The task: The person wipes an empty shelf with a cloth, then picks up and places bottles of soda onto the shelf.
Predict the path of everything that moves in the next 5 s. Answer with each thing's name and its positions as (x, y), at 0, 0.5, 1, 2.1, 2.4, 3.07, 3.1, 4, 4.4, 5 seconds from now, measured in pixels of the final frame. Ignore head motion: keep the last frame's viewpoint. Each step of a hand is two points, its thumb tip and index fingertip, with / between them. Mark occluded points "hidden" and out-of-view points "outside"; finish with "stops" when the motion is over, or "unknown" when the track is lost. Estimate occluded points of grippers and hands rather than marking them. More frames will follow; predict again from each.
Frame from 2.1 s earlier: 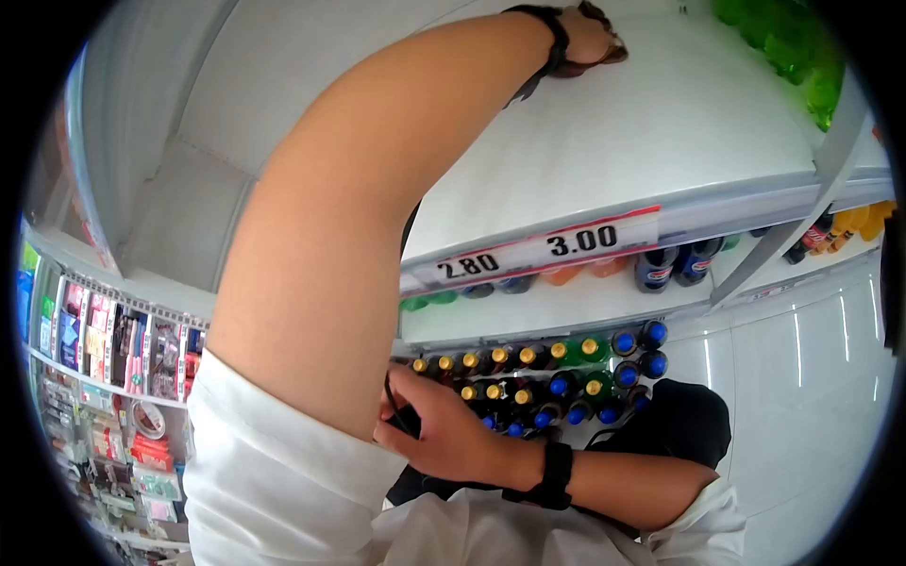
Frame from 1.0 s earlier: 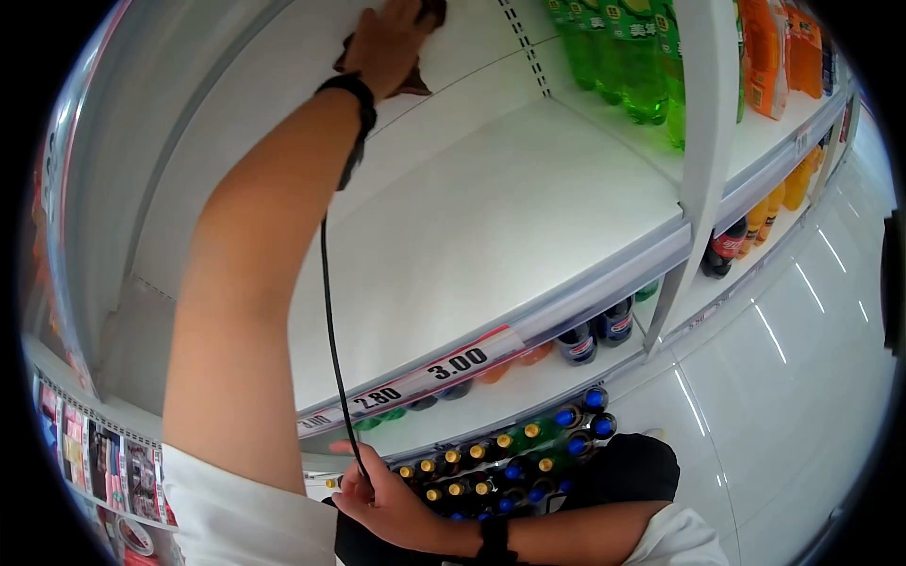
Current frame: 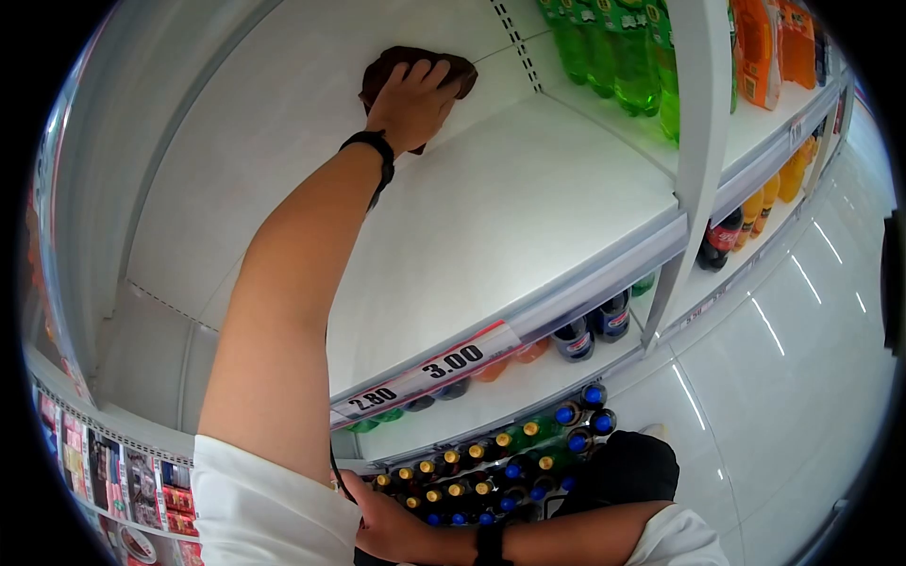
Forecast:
brown cloth: (415, 82) (349, 125) (189, 175) (359, 76) (419, 73) (401, 102) (398, 103) (507, 142) (609, 158) (611, 180)
left hand: (446, 97)/(453, 73) (358, 137)/(382, 110) (228, 157)/(204, 143) (387, 88)/(400, 63) (443, 94)/(459, 72) (395, 134)/(435, 92) (392, 136)/(431, 93) (475, 95)/(486, 85) (621, 120)/(597, 120) (599, 193)/(618, 165)
right hand: (329, 516)/(321, 470) (328, 542)/(313, 505) (333, 546)/(319, 512) (330, 525)/(321, 490) (332, 516)/(325, 481) (322, 537)/(315, 509) (323, 538)/(315, 510) (336, 556)/(326, 531) (325, 551)/(322, 520) (335, 562)/(340, 543)

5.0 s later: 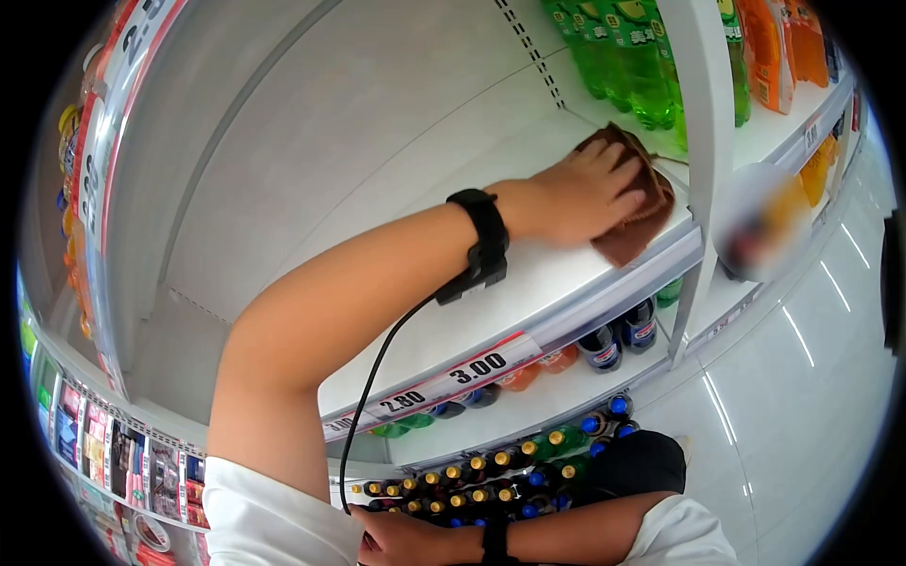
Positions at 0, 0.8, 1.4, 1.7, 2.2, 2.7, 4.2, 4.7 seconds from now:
brown cloth: (628, 195) (545, 152) (410, 233) (357, 270) (304, 312) (279, 329) (344, 357) (490, 230)
left hand: (617, 208)/(635, 180) (532, 163)/(540, 151) (410, 224)/(395, 206) (357, 274)/(356, 263) (301, 320)/(305, 313) (276, 324)/(265, 326) (346, 373)/(350, 337) (477, 240)/(486, 226)
right hand: (353, 554)/(360, 537) (344, 524)/(344, 489) (357, 561)/(350, 545) outside/(353, 556) (363, 562)/(355, 546) (369, 552)/(352, 521) outside outside

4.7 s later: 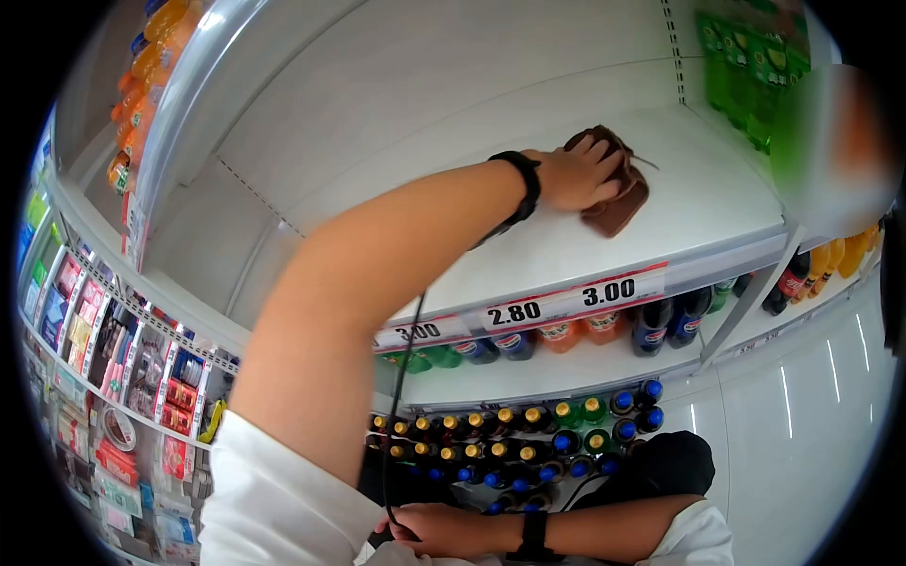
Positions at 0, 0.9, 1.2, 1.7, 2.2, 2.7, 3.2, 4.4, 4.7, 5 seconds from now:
brown cloth: (612, 181) (569, 148) (532, 157) (460, 178) (416, 194) (358, 217) (319, 247) (308, 307) (334, 299) (386, 283)
left hand: (599, 186)/(607, 177) (571, 143)/(541, 124) (535, 151)/(503, 134) (463, 172)/(436, 159) (416, 190)/(392, 179) (360, 212)/(340, 209) (313, 244)/(297, 248) (311, 299)/(297, 288) (344, 293)/(329, 278) (399, 277)/(378, 257)
right hand: (396, 536)/(384, 525) (387, 523)/(401, 523) (387, 527)/(402, 524) (383, 531)/(380, 520) (382, 530)/(385, 521) (407, 519)/(385, 505) (403, 515)/(388, 491) (404, 551)/(387, 533) (405, 556)/(388, 539) (407, 559)/(391, 544)

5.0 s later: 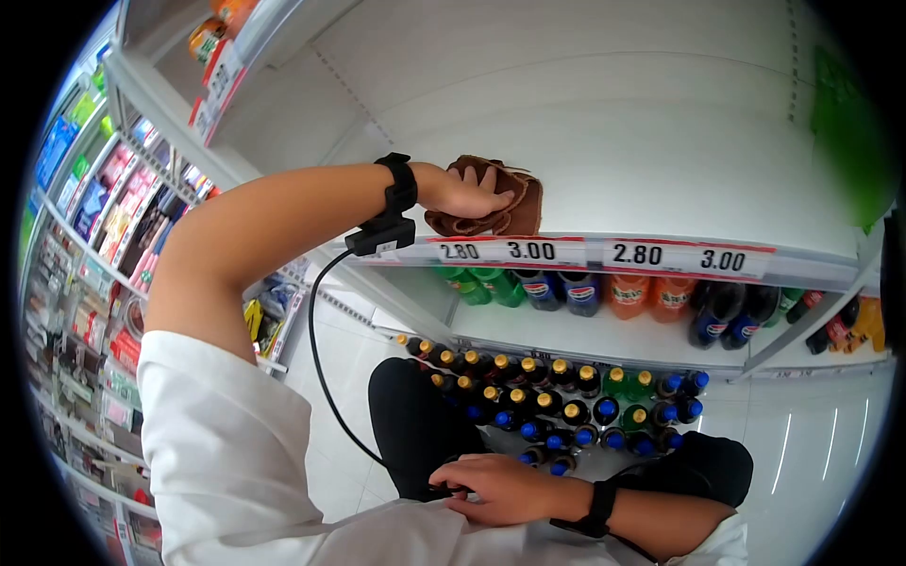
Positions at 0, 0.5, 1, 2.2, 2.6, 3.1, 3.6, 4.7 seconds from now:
brown cloth: (493, 198) (611, 194) (713, 205) (806, 198) (678, 175) (452, 186) (380, 210) (452, 196)
left hand: (514, 194)/(485, 172) (638, 199)/(602, 162) (741, 216)/(707, 166) (800, 203)/(806, 183) (654, 177)/(691, 176) (437, 197)/(458, 174) (372, 221)/(383, 197) (470, 191)/(444, 174)
right hand: (452, 500)/(437, 480) (464, 513)/(451, 495) (488, 508)/(476, 495) (492, 483)/(488, 471) (486, 492)/(480, 482) (495, 505)/(492, 495) (476, 497)/(463, 478) (479, 505)/(465, 491)

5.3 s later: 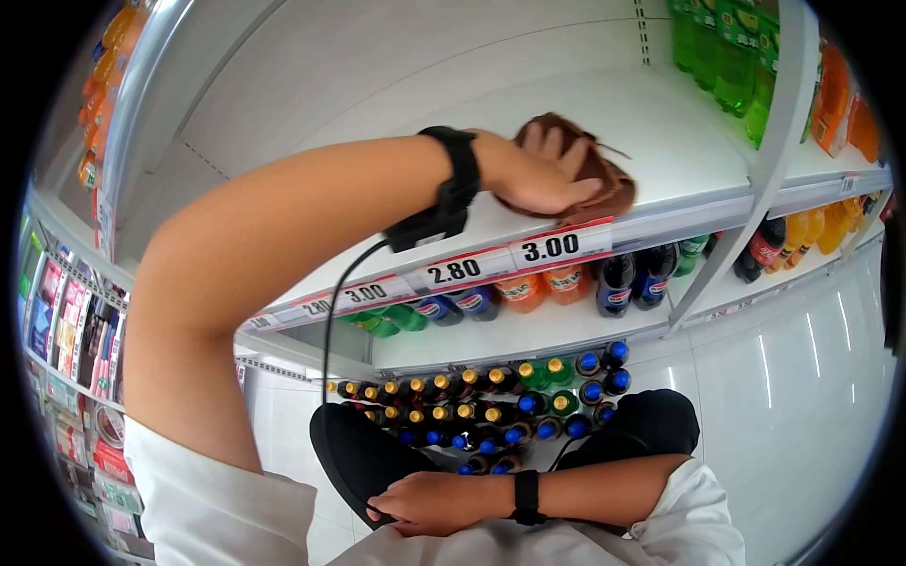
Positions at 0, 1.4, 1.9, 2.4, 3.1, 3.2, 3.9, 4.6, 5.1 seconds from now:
brown cloth: (572, 173) (287, 241) (388, 188) (619, 159) (272, 274) (253, 289) (174, 288) (189, 294) (189, 278)
left hand: (597, 188)/(577, 140) (288, 244)/(291, 223) (393, 184)/(398, 167) (623, 177)/(630, 141) (271, 269)/(266, 264) (247, 282)/(249, 273) (185, 282)/(177, 287) (192, 288)/(185, 292) (185, 263)/(177, 267)
right hand: (396, 527)/(386, 515) (385, 502)/(374, 491) (401, 521)/(391, 510) (392, 517)/(383, 505) (379, 517)/(364, 506) (383, 514)/(370, 504) (366, 506)/(342, 486) (369, 507)/(349, 491) (362, 503)/(340, 484)

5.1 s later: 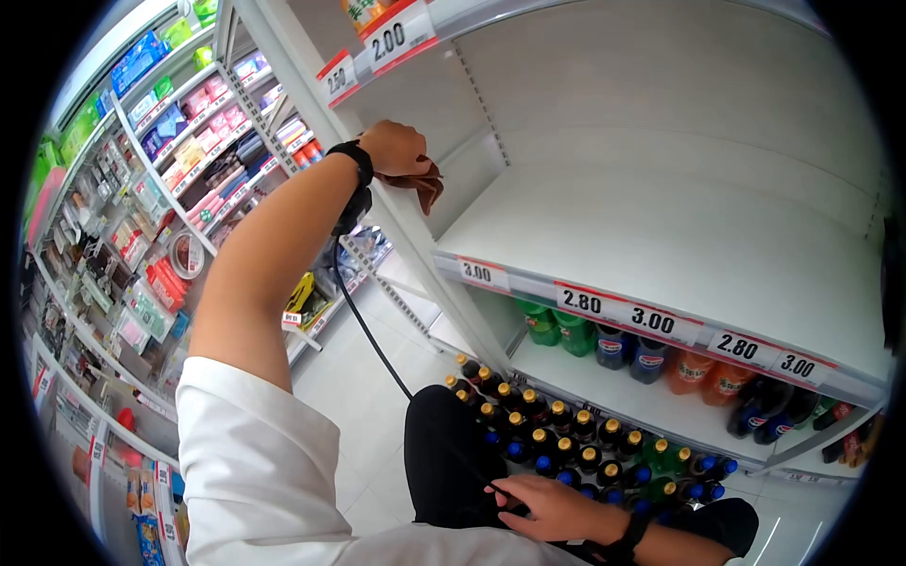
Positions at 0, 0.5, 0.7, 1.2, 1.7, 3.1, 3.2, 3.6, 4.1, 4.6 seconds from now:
brown cloth: (418, 178) (464, 83) (461, 67) (473, 62) (505, 123) hidden hidden hidden (869, 368) (834, 347)
left hand: (425, 161)/(405, 158) (458, 71)/(465, 64) (459, 57)/(456, 54) (498, 56)/(471, 49) (513, 100)/(499, 115) unknown
right hand: (502, 514)/(489, 485) (527, 487)/(528, 467) (537, 461)/(538, 444) (545, 439)/(546, 394) (540, 453)/(540, 430) (548, 527)/(540, 515) (555, 529)/(547, 518) (559, 536)/(549, 527) (551, 540)/(542, 530) (537, 533)/(530, 525)

